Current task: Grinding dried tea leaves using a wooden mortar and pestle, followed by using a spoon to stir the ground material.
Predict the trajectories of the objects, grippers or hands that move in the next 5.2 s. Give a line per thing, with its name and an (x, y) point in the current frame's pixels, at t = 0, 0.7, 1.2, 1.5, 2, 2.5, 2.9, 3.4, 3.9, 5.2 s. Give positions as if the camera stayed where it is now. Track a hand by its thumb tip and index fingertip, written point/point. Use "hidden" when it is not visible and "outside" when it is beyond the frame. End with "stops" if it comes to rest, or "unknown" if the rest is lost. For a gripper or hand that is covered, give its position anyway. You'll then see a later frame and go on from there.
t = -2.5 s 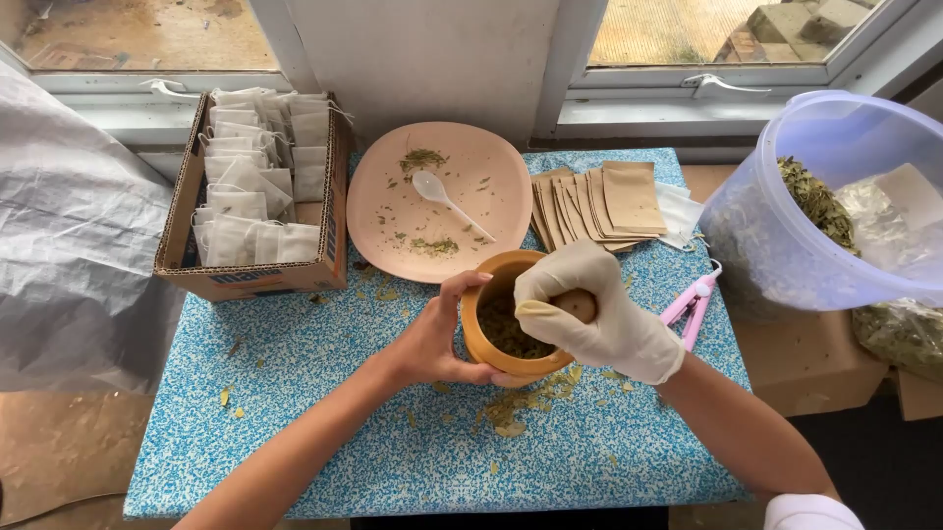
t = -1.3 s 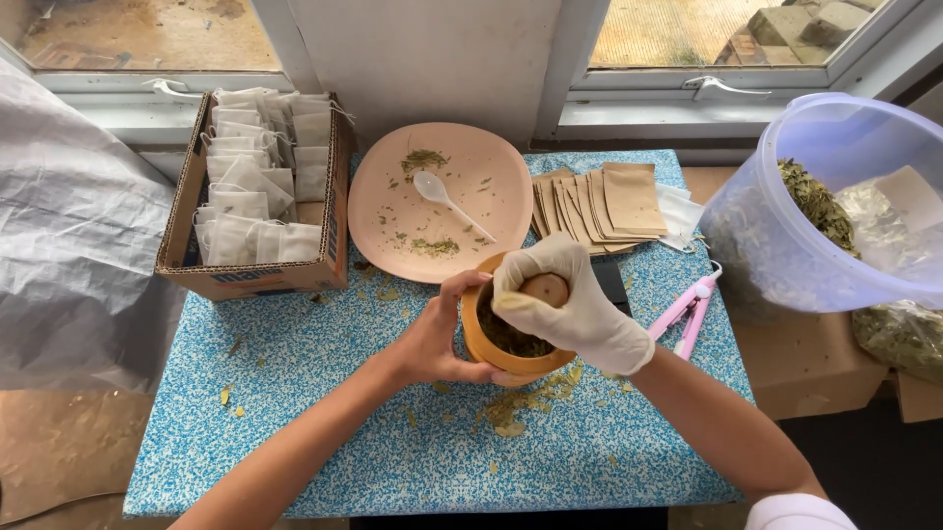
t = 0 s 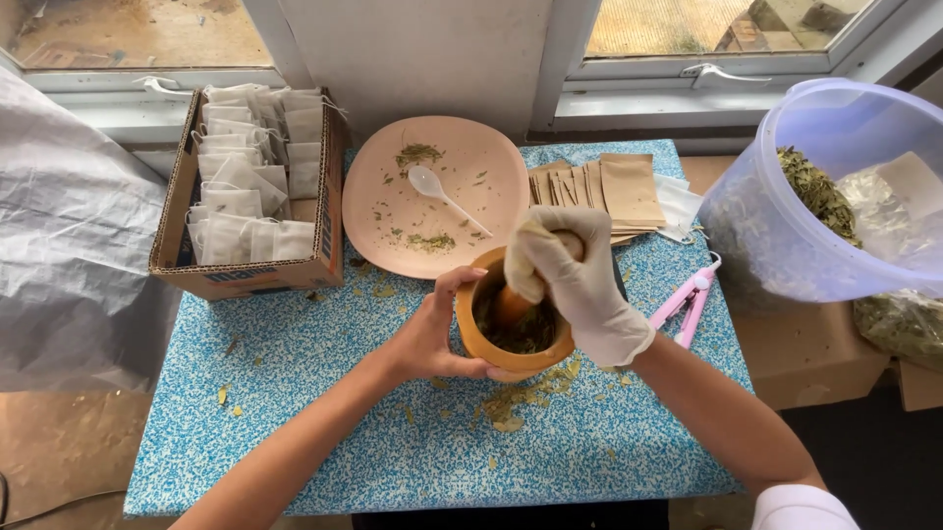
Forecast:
wooden pestle: (528, 286) (528, 301) (549, 298) (525, 296) (521, 293) (532, 288) (529, 296) (553, 330) (573, 313) (519, 302)
right hand: (509, 225)/(524, 275) (540, 199)/(527, 259) (490, 306)/(522, 337) (522, 210)/(525, 260) (527, 201)/(522, 254) (510, 205)/(525, 270) (563, 354)/(560, 373) (503, 338)/(523, 361) (521, 316)/(543, 351) (508, 229)/(529, 286)

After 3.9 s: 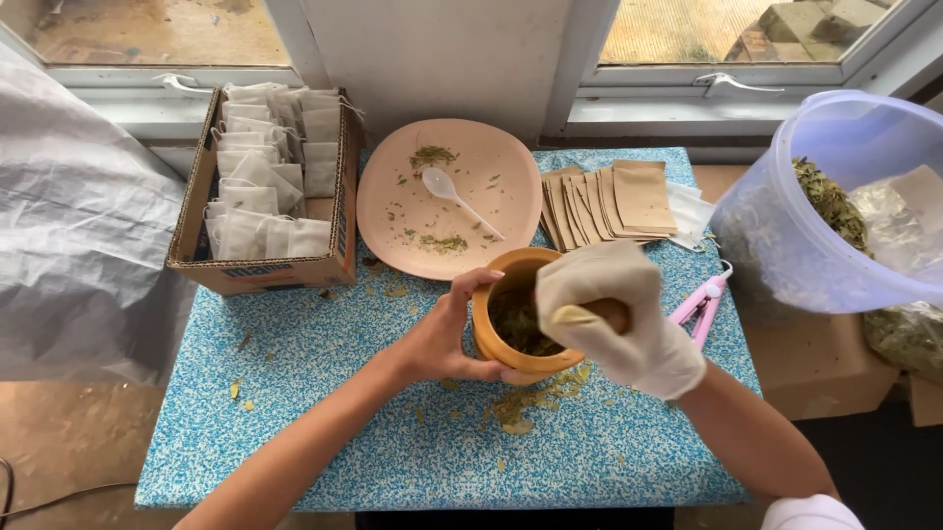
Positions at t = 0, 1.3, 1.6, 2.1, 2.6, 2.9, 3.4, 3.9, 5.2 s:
wooden pestle: (597, 315) (541, 303) (540, 309) (550, 295) (551, 316) (558, 300) (571, 299) (577, 324) (564, 294)
right hand: (546, 316)/(565, 353) (533, 231)/(550, 288) (520, 245)/(541, 302) (550, 221)/(568, 281) (525, 294)/(555, 320) (496, 294)/(530, 333) (505, 283)/(541, 330) (533, 333)/(552, 378) (521, 309)/(526, 325)

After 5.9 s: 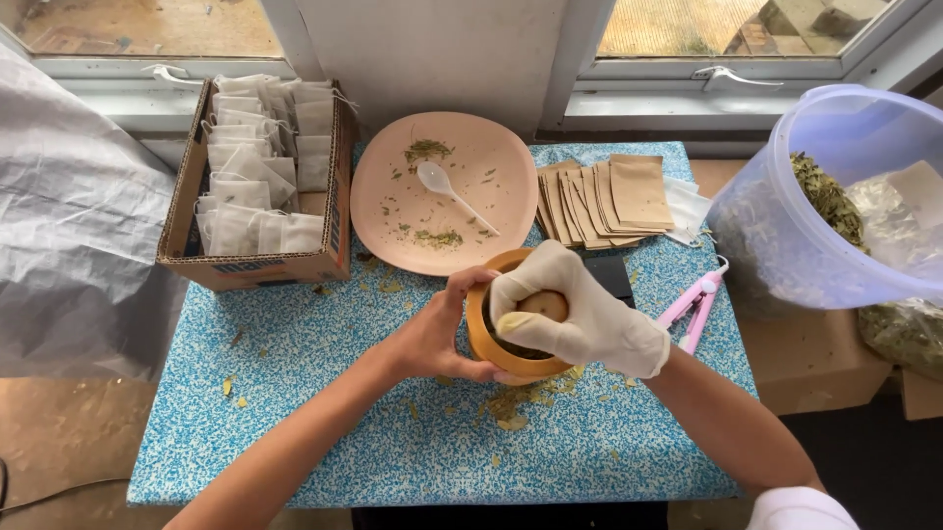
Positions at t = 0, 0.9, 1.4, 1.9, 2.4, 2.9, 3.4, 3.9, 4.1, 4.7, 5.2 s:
wooden pestle: (541, 308) (541, 361) (565, 300) (565, 294) (552, 295) (568, 305) (567, 297) (550, 304) (542, 288) (532, 313) (545, 290)
right hand: (483, 323)/(515, 345) (487, 408)/(523, 412) (578, 308)/(580, 359) (537, 274)/(553, 333) (605, 284)/(586, 348) (524, 299)/(545, 344) (552, 290)/(570, 341) (525, 254)/(549, 306) (555, 215)/(554, 281) (534, 229)/(535, 304) (542, 201)/(548, 271)

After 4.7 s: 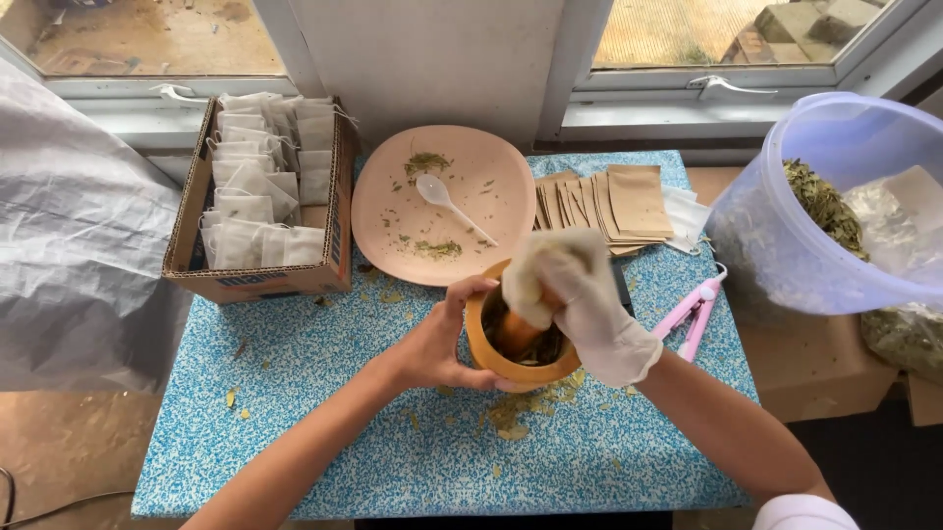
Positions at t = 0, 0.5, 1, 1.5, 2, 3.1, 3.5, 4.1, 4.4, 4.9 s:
wooden pestle: (526, 321) (539, 298) (539, 309) (544, 298) (568, 325) (559, 310) (570, 321) (538, 298) (542, 321) (538, 309)
left hand: (506, 389)/(495, 287) (503, 388)/(494, 286) (505, 390)/(494, 290) (510, 382)/(498, 278) (504, 399)/(483, 271) (520, 385)/(476, 246) (518, 386)/(481, 256) (521, 382)/(488, 266) stops
right hand: (526, 239)/(529, 311) (535, 211)/(542, 279) (480, 279)/(519, 344) (594, 236)/(559, 302) (614, 384)/(591, 352) (609, 366)/(556, 318) (582, 361)/(534, 325) (500, 242)/(523, 302) (575, 259)/(557, 337) (546, 239)/(570, 317)

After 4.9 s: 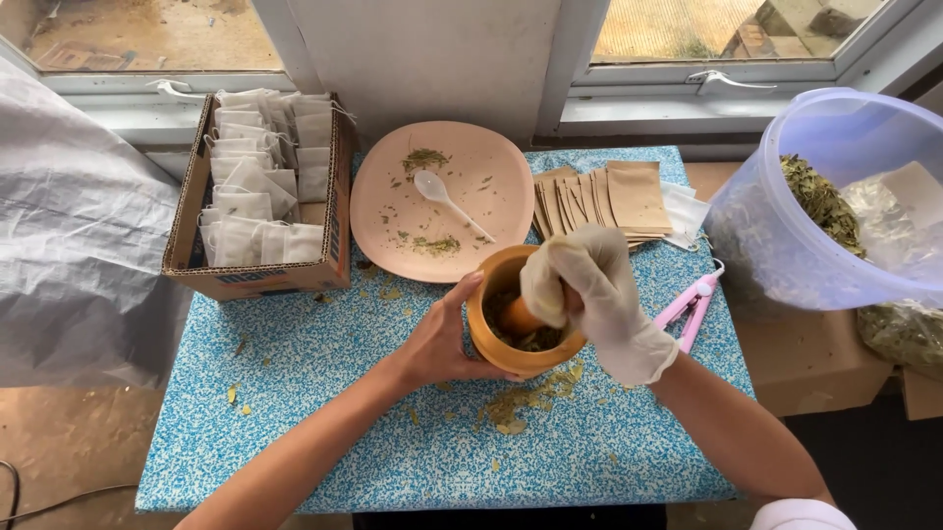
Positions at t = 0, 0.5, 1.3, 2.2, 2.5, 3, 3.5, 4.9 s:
right hand: (541, 240)/(565, 316) (525, 247)/(544, 326) (564, 240)/(543, 330) (585, 333)/(556, 369) (600, 327)/(572, 368) (549, 246)/(542, 334) (589, 213)/(558, 296) (573, 330)/(555, 368)

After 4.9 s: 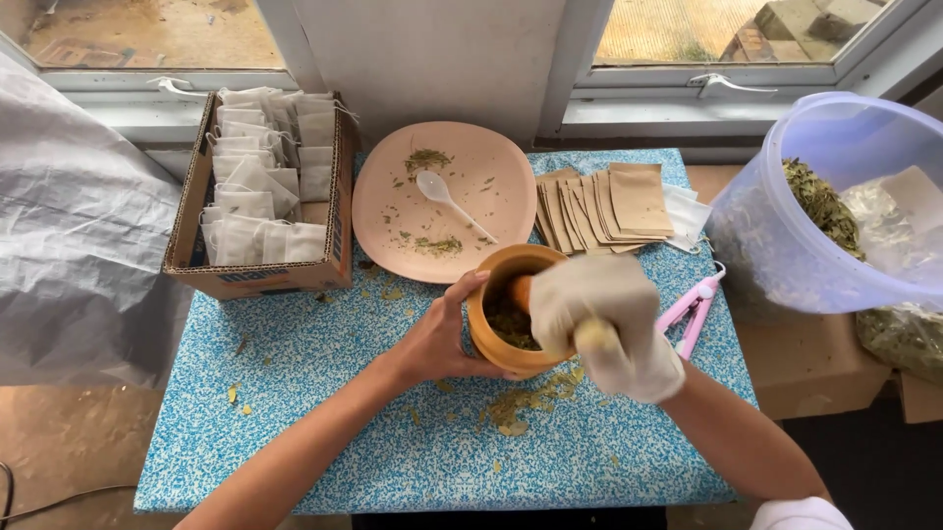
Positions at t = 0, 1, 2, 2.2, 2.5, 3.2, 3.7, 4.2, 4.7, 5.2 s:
wooden pestle: (548, 305) (566, 334) (555, 299) (547, 299) (544, 301) (561, 302) (568, 314) (583, 332) (546, 314) (552, 292)
right hand: (587, 329)/(565, 368) (543, 329)/(555, 377) (664, 208)/(589, 305) (637, 210)/(576, 296) (628, 228)/(559, 308) (656, 295)/(564, 339) (604, 280)/(559, 338) (621, 301)/(572, 356) (595, 218)/(548, 311) (661, 223)/(579, 310)

